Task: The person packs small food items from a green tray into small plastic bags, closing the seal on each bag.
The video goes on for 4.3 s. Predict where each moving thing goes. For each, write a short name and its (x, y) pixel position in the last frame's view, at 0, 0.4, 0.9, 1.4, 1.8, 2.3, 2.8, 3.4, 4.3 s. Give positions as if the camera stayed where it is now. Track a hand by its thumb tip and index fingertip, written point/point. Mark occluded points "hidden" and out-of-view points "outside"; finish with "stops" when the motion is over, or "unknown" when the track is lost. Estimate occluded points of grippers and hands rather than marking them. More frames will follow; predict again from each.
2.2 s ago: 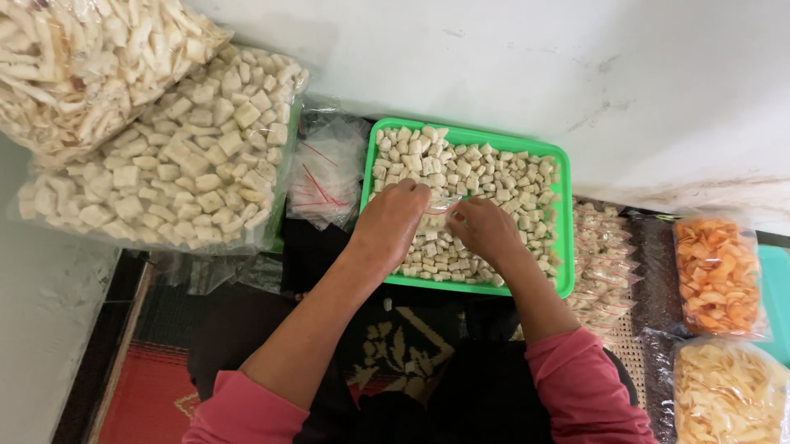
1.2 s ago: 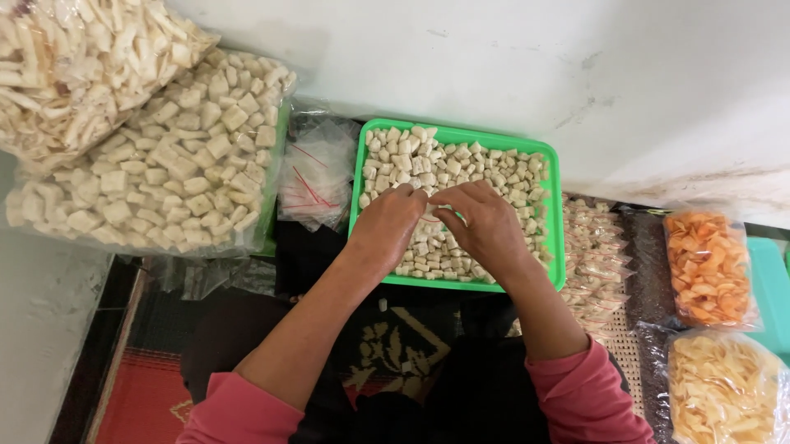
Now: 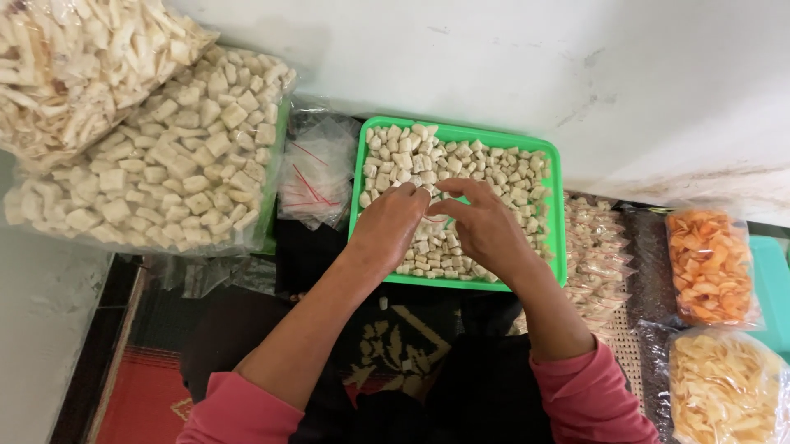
right hand: (464, 215)/(430, 214) (506, 197)/(495, 196) (482, 219)/(483, 210) (475, 208)/(476, 202) (440, 211)/(434, 205) (467, 202)/(449, 209) (478, 224)/(478, 219) (470, 207)/(468, 198) (444, 217)/(445, 213)

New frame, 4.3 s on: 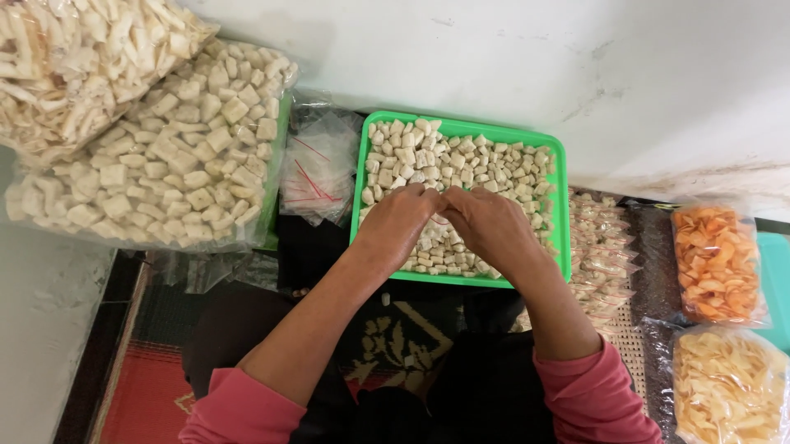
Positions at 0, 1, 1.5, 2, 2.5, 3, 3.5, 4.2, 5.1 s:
right hand: (449, 213)/(449, 209) (456, 221)/(465, 215) (467, 198)/(463, 184) (448, 208)/(444, 200) (491, 187)/(465, 188) (509, 205)/(507, 193) (480, 196)/(480, 179) (442, 209)/(450, 209) (512, 185)/(491, 171)

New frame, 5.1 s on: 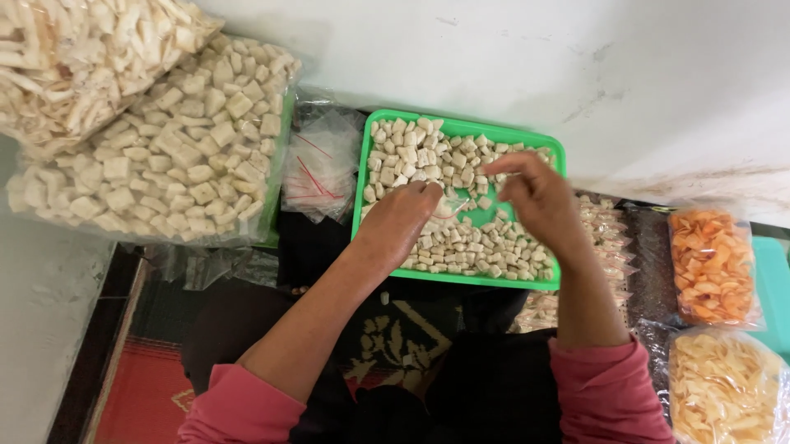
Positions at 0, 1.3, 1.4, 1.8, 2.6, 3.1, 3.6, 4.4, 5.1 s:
right hand: (513, 182)/(491, 168) (450, 204)/(444, 194) (449, 208)/(443, 203) (463, 198)/(457, 208) (482, 199)/(472, 195) (459, 213)/(465, 203) (453, 206)/(453, 194) (479, 194)/(471, 187) (470, 192)/(470, 182)

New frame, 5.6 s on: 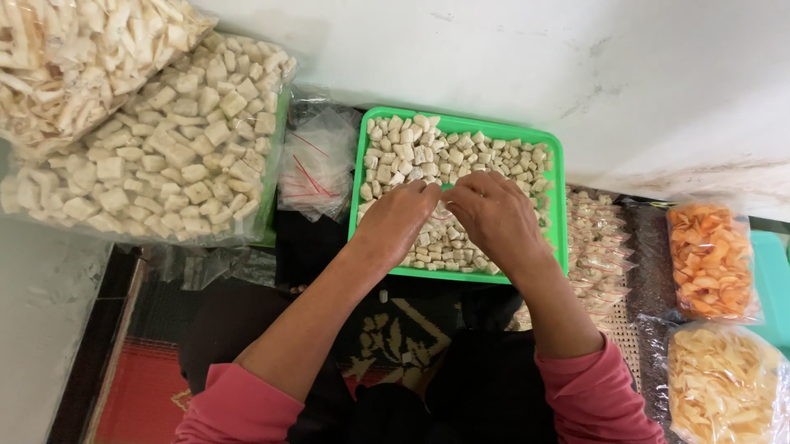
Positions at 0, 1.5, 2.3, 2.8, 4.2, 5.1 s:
small clear zip bag with red seal: (439, 224) (505, 279) (643, 303) (625, 307) hidden hidden
left hand: (409, 207)/(428, 203) (512, 265)/(495, 265) (478, 246)/(476, 243) (443, 248)/(450, 232) (472, 256)/(477, 255) (467, 258)/(476, 235)
right hand: (451, 201)/(452, 201) (515, 279)/(526, 276) (653, 303)/(657, 296) (639, 304)/(632, 304) (438, 127)/(427, 131) (308, 149)/(288, 133)

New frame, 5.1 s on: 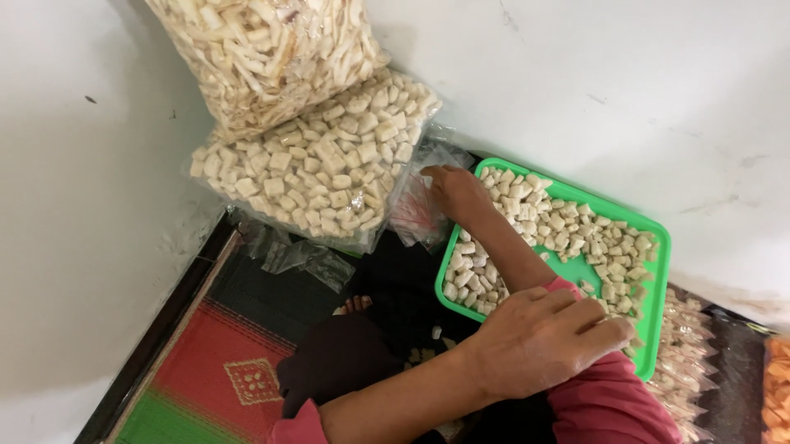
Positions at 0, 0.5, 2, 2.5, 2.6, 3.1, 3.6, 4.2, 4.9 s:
small clear zip bag with red seal: (426, 185) (455, 142) (598, 288) (569, 289) (569, 291) (565, 319) (562, 315) (538, 292) (535, 238)
left hand: (608, 343)/(625, 326) (582, 291)/(592, 297) (595, 291)/(591, 284) (570, 302)/(554, 291) (565, 306)/(548, 293) (575, 322)/(562, 299) (555, 306)/(565, 297) (528, 267)/(531, 277) (510, 221)/(515, 228)
right hand: (436, 191)/(424, 172) (475, 150)/(476, 146) (606, 291)/(599, 282) (609, 305)/(602, 280) (604, 306)/(599, 282) (591, 330)/(597, 324) (581, 310)/(581, 306) (565, 313)/(558, 302) (456, 296)/(458, 274)

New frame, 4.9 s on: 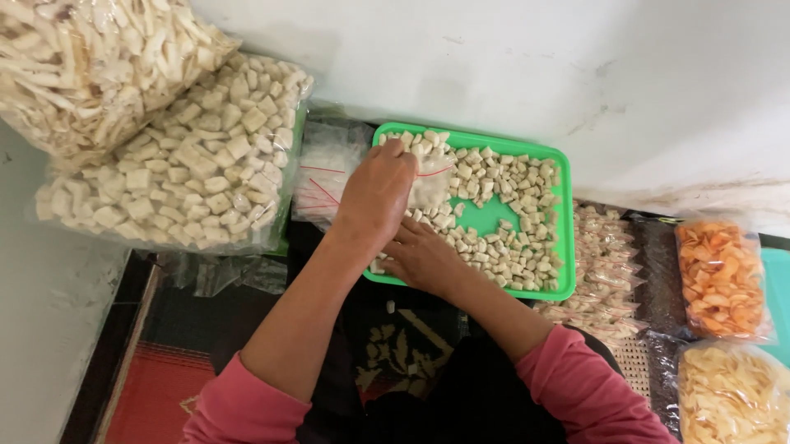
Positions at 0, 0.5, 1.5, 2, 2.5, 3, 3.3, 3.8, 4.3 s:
small clear zip bag with red seal: (428, 185) (435, 194) (453, 228) (452, 236) (446, 240) (440, 207) stops
pale food cube: hidden hidden (473, 208) (461, 220) hidden hidden hidden hidden hidden
left hand: (400, 175)/(405, 181) (402, 185)/(409, 190) (429, 209)/(436, 216) (432, 212)/(439, 219) (443, 224)/(435, 225) (404, 195)/(421, 203) stops
right hand: (378, 266)/(374, 243) (467, 233)/(464, 220) (474, 215)/(473, 202) (471, 221)/(462, 220) (482, 234)/(453, 236) (466, 244)/(453, 234) (455, 242)/(451, 235) (450, 244)/(453, 230) (450, 248)/(452, 233)

